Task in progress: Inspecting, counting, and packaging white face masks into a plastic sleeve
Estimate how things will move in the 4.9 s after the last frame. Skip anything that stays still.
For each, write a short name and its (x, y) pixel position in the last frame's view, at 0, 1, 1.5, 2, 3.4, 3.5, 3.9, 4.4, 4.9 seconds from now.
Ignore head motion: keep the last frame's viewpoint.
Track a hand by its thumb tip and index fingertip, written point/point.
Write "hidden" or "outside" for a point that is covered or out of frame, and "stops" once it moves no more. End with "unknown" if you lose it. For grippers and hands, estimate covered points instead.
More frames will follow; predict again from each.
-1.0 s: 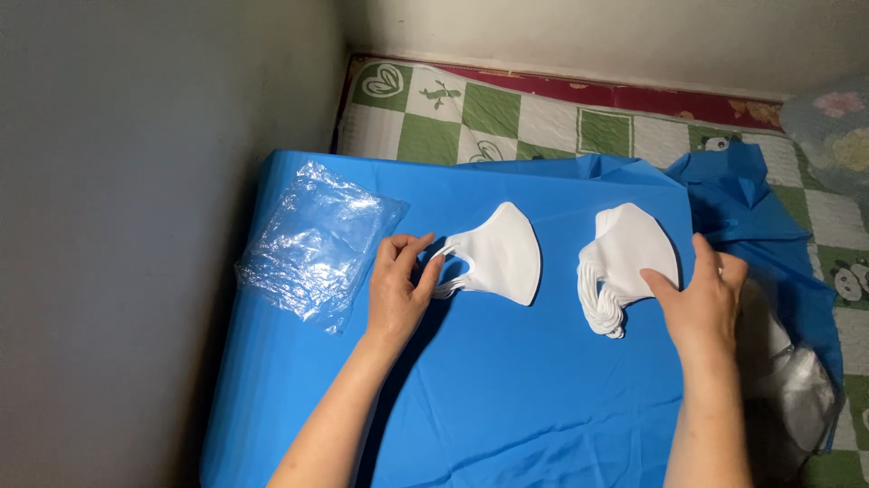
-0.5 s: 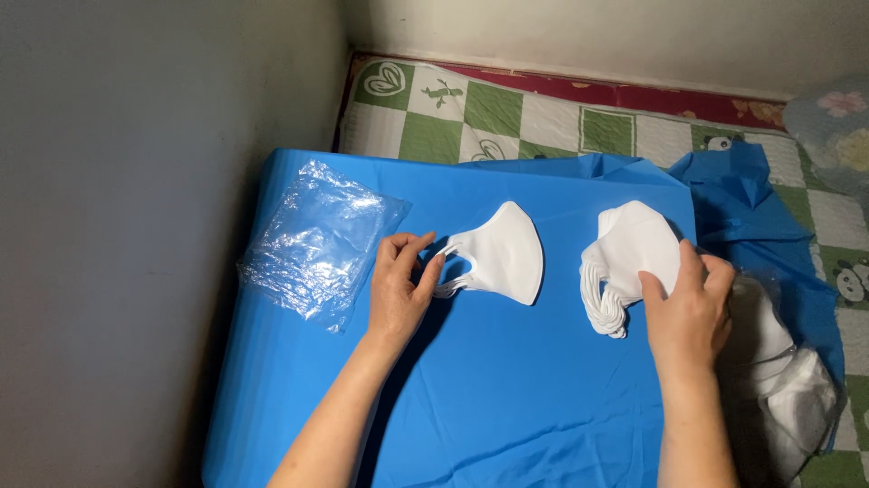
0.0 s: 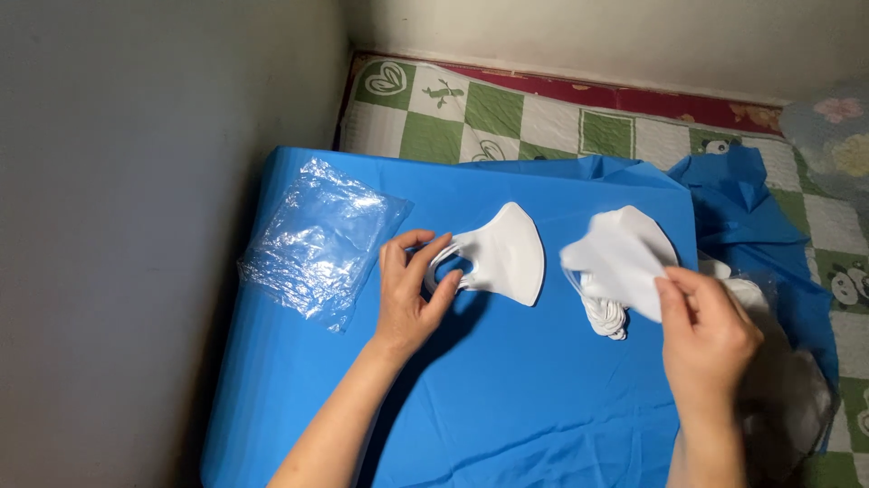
white folded face mask: (619, 266) (503, 255) (504, 253) (504, 253) hidden hidden hidden hidden hidden
white folded face mask: (648, 233) (648, 233) (648, 233) (648, 233) (507, 253) stops
left hand: (461, 273)/(450, 237) (453, 270)/(452, 243) (451, 267)/(445, 239) (443, 260)/(437, 236) (447, 264)/(448, 239) (449, 266)/(449, 240) (453, 268)/(445, 244) (443, 263)/(434, 239) (444, 263)/(435, 239)
right hand: (662, 284)/(673, 273) (540, 266)/(532, 240) (557, 274)/(557, 250) (643, 284)/(683, 253) (542, 263)/(541, 235) (542, 264)/(533, 238) (551, 271)/(550, 245) (648, 276)/(678, 257) (663, 278)/(685, 249)

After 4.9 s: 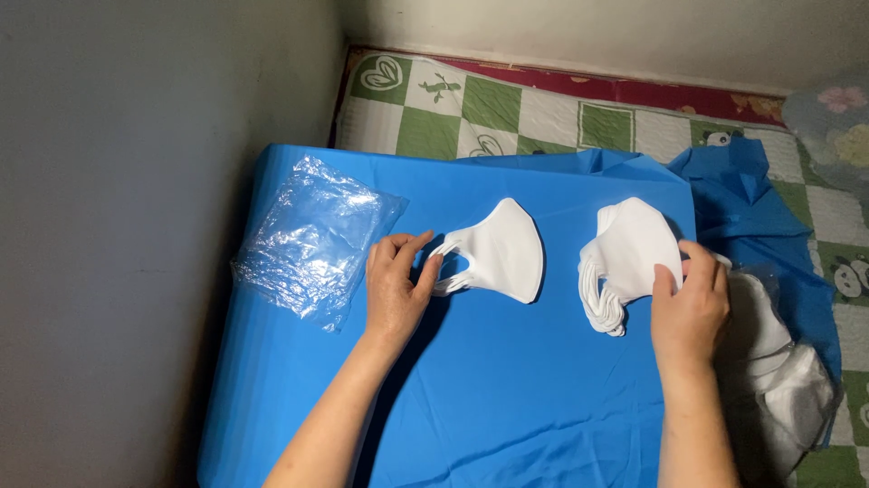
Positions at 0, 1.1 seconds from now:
white folded face mask: (638, 247) (517, 252)
left hand: (440, 258)/(431, 235) (461, 275)/(445, 226)
right hand: (661, 273)/(684, 244) (560, 274)/(564, 243)

